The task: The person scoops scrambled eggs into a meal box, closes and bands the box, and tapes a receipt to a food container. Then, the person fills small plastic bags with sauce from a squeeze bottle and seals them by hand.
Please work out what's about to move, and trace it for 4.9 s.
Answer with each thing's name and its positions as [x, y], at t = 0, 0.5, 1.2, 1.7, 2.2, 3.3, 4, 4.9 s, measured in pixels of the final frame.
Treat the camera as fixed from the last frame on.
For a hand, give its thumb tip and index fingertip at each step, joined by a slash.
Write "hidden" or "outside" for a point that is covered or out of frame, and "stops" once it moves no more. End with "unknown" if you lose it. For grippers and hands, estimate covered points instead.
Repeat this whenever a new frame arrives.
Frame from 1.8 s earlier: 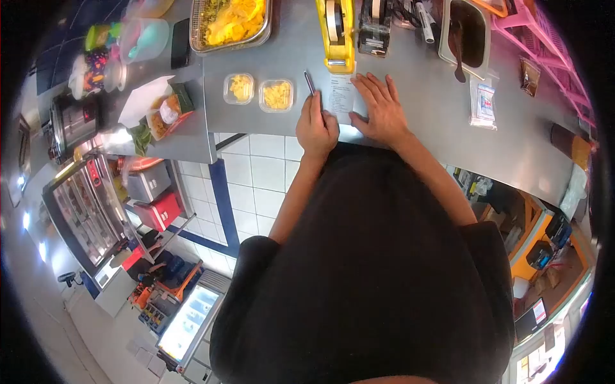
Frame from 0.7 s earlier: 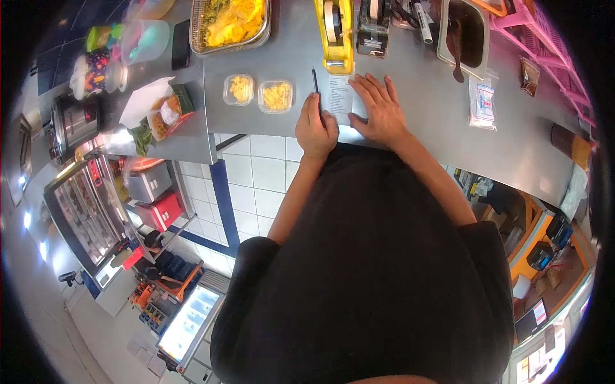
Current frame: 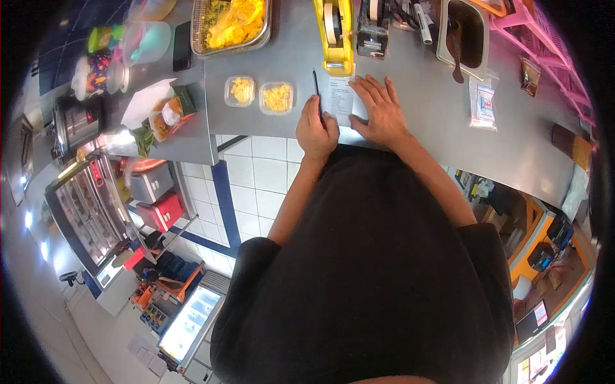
small green sauce packet: hidden hidden hidden [211, 118] [155, 103] stops
black serving spoon: hidden outside outside outside outside hidden outside [225, 24]
metal tray of scrambled eggs: [231, 21] [231, 21] [231, 21] [231, 21] [231, 21] [231, 21] [218, 17] [225, 17]
right hand: [355, 116]/[354, 82] [347, 102]/[348, 84] outside [192, 122]/[181, 109] [180, 6]/outside outside outside [190, 40]/[193, 35]

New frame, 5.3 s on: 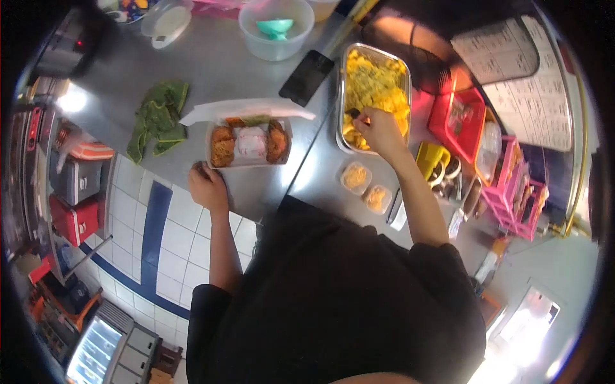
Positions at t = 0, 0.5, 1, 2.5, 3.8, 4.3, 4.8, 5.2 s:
black serving spoon: [357, 114] [357, 144] [371, 133] [257, 153] [363, 123] [290, 144] [268, 149] [382, 98]
left hand: [205, 164]/[199, 163] [207, 166]/[201, 165] [228, 169]/[224, 167] [195, 184]/[197, 179] [200, 177]/[202, 176] stops
right hand: [357, 122]/[361, 120] [358, 137]/[362, 144] [383, 139]/[380, 138] [258, 169]/[261, 163] [367, 130]/[366, 132] [285, 171]/[292, 161] [264, 174]/[267, 166] [385, 109]/[393, 107]

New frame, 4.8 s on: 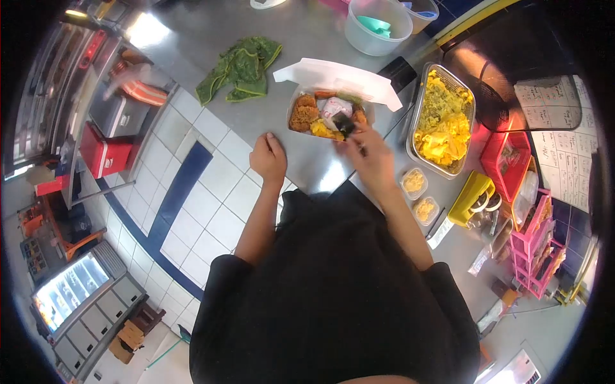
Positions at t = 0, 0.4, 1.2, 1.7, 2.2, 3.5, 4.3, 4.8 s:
black serving spoon: [348, 128] [451, 118] [442, 100] stops
red cardboard meal box: [331, 115] [331, 115] [326, 117] [321, 123] [329, 130] [325, 129] [319, 131] [334, 134]
left hand: [271, 135]/[270, 136] [271, 136]/[269, 136] [285, 119]/[286, 117] [275, 119]/[279, 116] [287, 124]/[284, 123] [297, 115]/[297, 120] [300, 109]/[293, 100] [324, 142]/[330, 109]
right hand: [350, 142]/[355, 136] [458, 124]/[464, 125] [361, 144]/[367, 118] [361, 148]/[359, 125] [374, 143]/[369, 126] [358, 134]/[360, 133] [346, 119]/[350, 105] [332, 142]/[340, 114]

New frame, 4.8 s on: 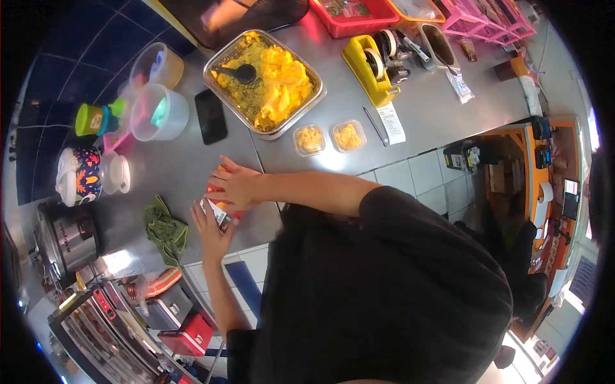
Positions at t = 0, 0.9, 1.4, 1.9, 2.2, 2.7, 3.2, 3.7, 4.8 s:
red cardboard meal box: [225, 203] [239, 208] [298, 195] [451, 124] [461, 118] [464, 119] [468, 122] [462, 121] [450, 124]
left hand: [226, 216]/[201, 199] [220, 219]/[217, 212] [267, 212]/[254, 196] [429, 125]/[426, 125] [399, 107]/[392, 107] [426, 123]/[418, 106] [450, 98]/[443, 90] [439, 107]/[433, 103] [438, 99]/[434, 105]
right hand: [225, 211]/[207, 193] [254, 216]/[255, 169] [322, 186]/[316, 154] [467, 136]/[469, 132] [456, 136]/[463, 108] [472, 123]/[461, 100] [491, 136]/[485, 122] [482, 136]/[478, 125] [470, 124]/[463, 131]

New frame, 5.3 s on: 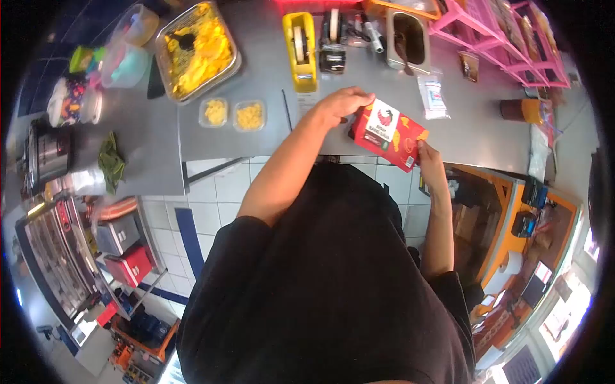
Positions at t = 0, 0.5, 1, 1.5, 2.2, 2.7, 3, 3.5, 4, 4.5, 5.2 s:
white paper receipt: [307, 104] [307, 104] [307, 104] [307, 104] [307, 104] [307, 104] [307, 104] [307, 104] [307, 104] [311, 108] [259, 132]
red cardboard meal box: [389, 134] [390, 136] [386, 130] [387, 117] [382, 113] [382, 114] [380, 114] [381, 113] [390, 120] stops
left hand: [376, 98]/[370, 102] [396, 136]/[401, 111] [366, 153]/[395, 110] [373, 123]/[377, 105] [304, 71]/[308, 71] [385, 130]/[378, 138] [379, 135]/[368, 141] [359, 143]/[354, 142] [246, 216]/[248, 217] [213, 204]/[218, 203] [240, 124]/[247, 126]
right hand: [421, 141]/[414, 149] [389, 157]/[397, 115] [384, 158]/[394, 119] [382, 142]/[387, 116] [384, 138]/[393, 112] [383, 140]/[394, 110] [384, 144]/[393, 112] [377, 138]/[388, 105] [334, 131]/[344, 112] [309, 106]/[333, 96] [255, 140]/[262, 125]

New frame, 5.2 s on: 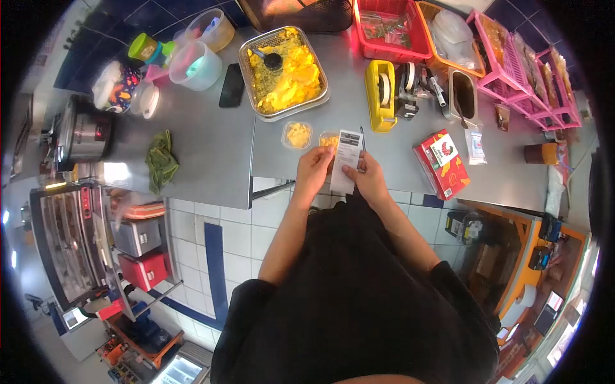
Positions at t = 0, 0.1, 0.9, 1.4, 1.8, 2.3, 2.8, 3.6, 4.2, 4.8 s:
white paper receipt: [347, 161] [342, 152] [349, 144] [386, 146] [384, 154] [389, 142] [380, 143] [383, 137] [383, 140] [391, 158]
small clear container of eggs: [330, 143] [330, 143] [334, 146] [377, 155] [380, 164] [385, 152] [380, 153] [381, 147] [380, 150] [387, 169]
left hand: [334, 151]/[335, 154] [338, 146]/[336, 148] [333, 138]/[322, 138] [384, 139]/[380, 139] [389, 108]/[387, 116] [394, 130]/[386, 132] [384, 167]/[381, 170] [382, 153]/[379, 157] [354, 128]/[348, 120] [385, 122]/[375, 123]
right hand: [343, 168]/[348, 156] [343, 157]/[348, 147] [355, 143]/[360, 137] [395, 151]/[389, 145] [392, 151]/[385, 150] [386, 136]/[379, 139] [388, 137]/[381, 143] [393, 133]/[386, 138] [391, 136]/[384, 138] [398, 158]/[391, 155]

